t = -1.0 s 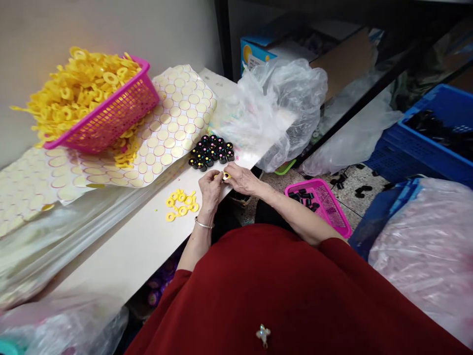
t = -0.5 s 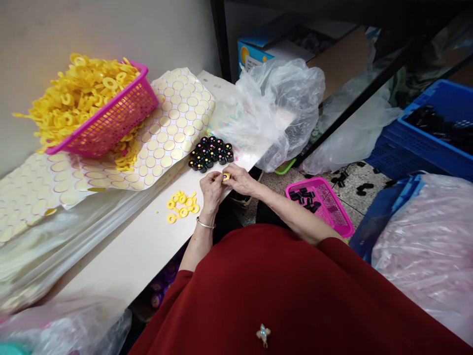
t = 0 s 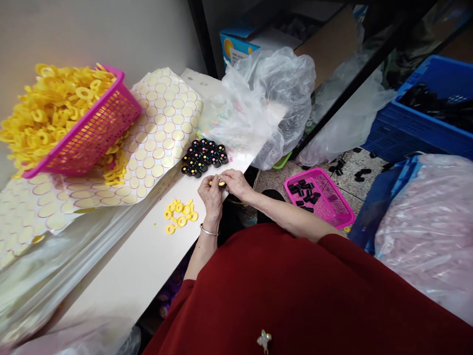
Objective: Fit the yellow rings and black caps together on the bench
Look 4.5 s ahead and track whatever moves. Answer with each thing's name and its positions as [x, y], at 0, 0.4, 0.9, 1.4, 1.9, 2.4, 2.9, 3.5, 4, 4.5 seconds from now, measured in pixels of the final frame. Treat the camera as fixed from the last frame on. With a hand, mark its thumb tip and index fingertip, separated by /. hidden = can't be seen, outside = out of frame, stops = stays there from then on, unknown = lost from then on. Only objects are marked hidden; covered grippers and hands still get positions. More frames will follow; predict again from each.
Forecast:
yellow plastic ring: [221, 183] [220, 182] [229, 184] [247, 193] [257, 209] [256, 209] [242, 204] [239, 202] [239, 200] [241, 196]
black round cap: [221, 186] [220, 186] [229, 188] [245, 196] hidden hidden hidden hidden hidden hidden
left hand: [218, 175]/[219, 178] [217, 173]/[213, 176] [236, 188]/[231, 187] [255, 199]/[249, 189] [264, 216]/[263, 207] [262, 216]/[262, 208] [251, 209]/[245, 202] [245, 204]/[242, 199] [249, 205]/[242, 197] [193, 200]/[192, 196]
right hand: [219, 175]/[219, 180] [215, 173]/[221, 179] [229, 182]/[235, 178] [251, 178]/[249, 188] [260, 214]/[247, 205] [257, 219]/[248, 206] [240, 213]/[233, 200] [237, 212]/[229, 196] [234, 206]/[231, 196] [236, 201]/[238, 195]

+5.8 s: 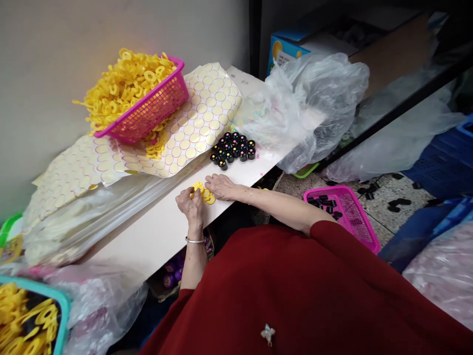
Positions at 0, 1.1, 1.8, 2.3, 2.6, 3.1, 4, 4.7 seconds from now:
yellow plastic ring: hidden [246, 181] [260, 178] [245, 174] [245, 174] [246, 175] [250, 173] [272, 191]
black round cap: hidden [225, 167] [241, 173] [243, 177] [244, 177] [245, 178] [248, 177] [269, 193]
left hand: [197, 189]/[196, 189] [230, 171]/[227, 171] [245, 176]/[240, 177] [236, 181]/[239, 174] [241, 170]/[244, 171] [244, 170]/[245, 171] unknown
right hand: [210, 188]/[208, 188] [243, 186]/[244, 182] [259, 184]/[259, 177] [244, 178]/[242, 175] [244, 177]/[243, 176] [246, 167]/[244, 173] [251, 177]/[250, 172] [284, 199]/[274, 183]

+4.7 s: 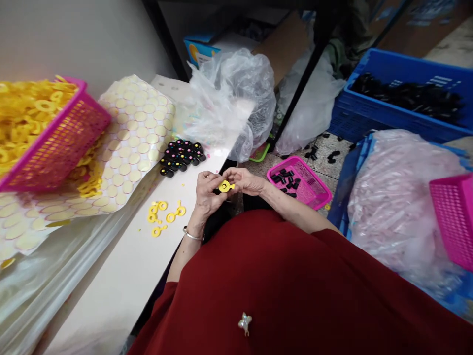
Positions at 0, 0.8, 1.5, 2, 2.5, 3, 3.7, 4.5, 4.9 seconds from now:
yellow plastic ring: [225, 186] [246, 191] [223, 189] hidden hidden hidden hidden hidden hidden
black round cap: [222, 189] [242, 192] hidden hidden hidden hidden hidden hidden hidden
yellow plastic ring: [181, 210] [181, 210] [181, 210] [181, 210] [181, 210] [185, 192] [222, 179] [226, 178] [202, 177]
left hand: [230, 189]/[229, 181] [246, 197]/[249, 190] [164, 195]/[164, 190] [183, 213]/[184, 219] [178, 209]/[181, 210] [181, 194]/[183, 191] [204, 161]/[197, 159] [208, 181]/[202, 179] [192, 183]/[191, 179]
right hand: [234, 190]/[225, 178] [245, 197]/[240, 185] [220, 190]/[218, 179] [210, 197]/[206, 195] [192, 201]/[189, 203] [193, 191]/[195, 195] [219, 184]/[220, 179] [225, 184]/[225, 181] [204, 181]/[205, 177]

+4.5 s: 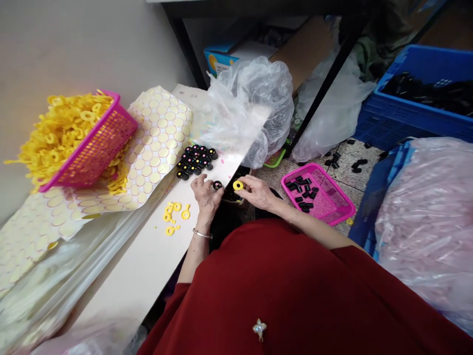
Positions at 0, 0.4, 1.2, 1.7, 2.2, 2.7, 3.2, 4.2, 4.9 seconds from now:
yellow plastic ring: [238, 185] [215, 182] [213, 185] [214, 184] [215, 184] [215, 186] [213, 179] [216, 185] [232, 195]
black round cap: [217, 184] [212, 184] [213, 187] [215, 187] [215, 187] [215, 189] [213, 183] [215, 189] [229, 198]
left hand: [220, 186]/[214, 184] [205, 188]/[204, 184] [209, 180]/[212, 180] [210, 179]/[213, 180] [211, 178]/[213, 180] [211, 177]/[213, 180] [212, 177]/[213, 181] [213, 180]/[215, 184] [235, 198]/[234, 190]
right hand: [236, 190]/[236, 187] [216, 186]/[217, 183] [210, 180]/[212, 184] [212, 178]/[213, 184] [212, 177]/[212, 183] [211, 177]/[212, 183] [206, 187]/[213, 183] [216, 195]/[215, 185] [242, 203]/[235, 188]

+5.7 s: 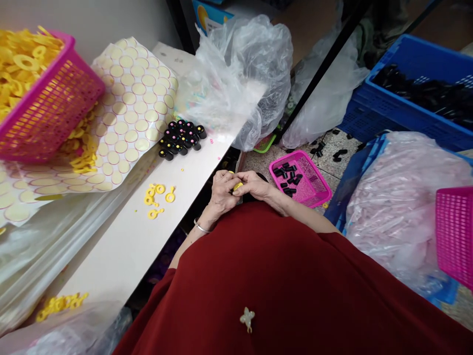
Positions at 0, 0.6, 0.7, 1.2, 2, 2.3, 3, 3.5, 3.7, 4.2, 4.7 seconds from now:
yellow plastic ring: [237, 185] [225, 175] [225, 172] hidden hidden hidden hidden hidden hidden hidden hidden
yellow plastic ring: [170, 197] [170, 197] [171, 197] [175, 193] [204, 171] [203, 167] [196, 167] stops
black round cap: hidden hidden hidden hidden hidden [161, 160] [191, 170] [197, 171] stops
left hand: [242, 188]/[243, 185] [206, 180]/[204, 171] [178, 177]/[177, 173] [176, 195]/[176, 197] unknown
right hand: [234, 193]/[228, 183] [220, 180]/[221, 169] [221, 177]/[222, 166] [211, 177]/[207, 175] [204, 170]/[204, 168] [203, 171]/[206, 165] [197, 171]/[195, 167] [196, 171]/[196, 169] [195, 170]/[194, 166] [196, 164]/[194, 170] [196, 169]/[197, 169]

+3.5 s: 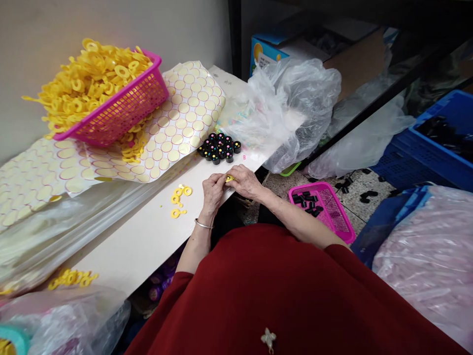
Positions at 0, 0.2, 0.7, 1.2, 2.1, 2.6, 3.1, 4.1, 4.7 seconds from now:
yellow plastic ring: [229, 178] [231, 178] [231, 180] [231, 178] [234, 178] [232, 176] [239, 179] [260, 205] [263, 206]
left hand: [227, 175]/[229, 177] [227, 175]/[229, 178] [229, 174]/[230, 175] [230, 173]/[231, 175] [232, 173]/[232, 177] [224, 169]/[230, 175] [249, 186]/[242, 177] [264, 211]/[261, 208] [259, 212]/[263, 213]
right hand: [227, 181]/[227, 179] [227, 181]/[225, 176] [230, 175]/[226, 180] [228, 180]/[228, 180] [227, 182]/[231, 180] [233, 171]/[233, 164] [250, 183]/[247, 180] [255, 214]/[249, 200] [256, 212]/[253, 203]

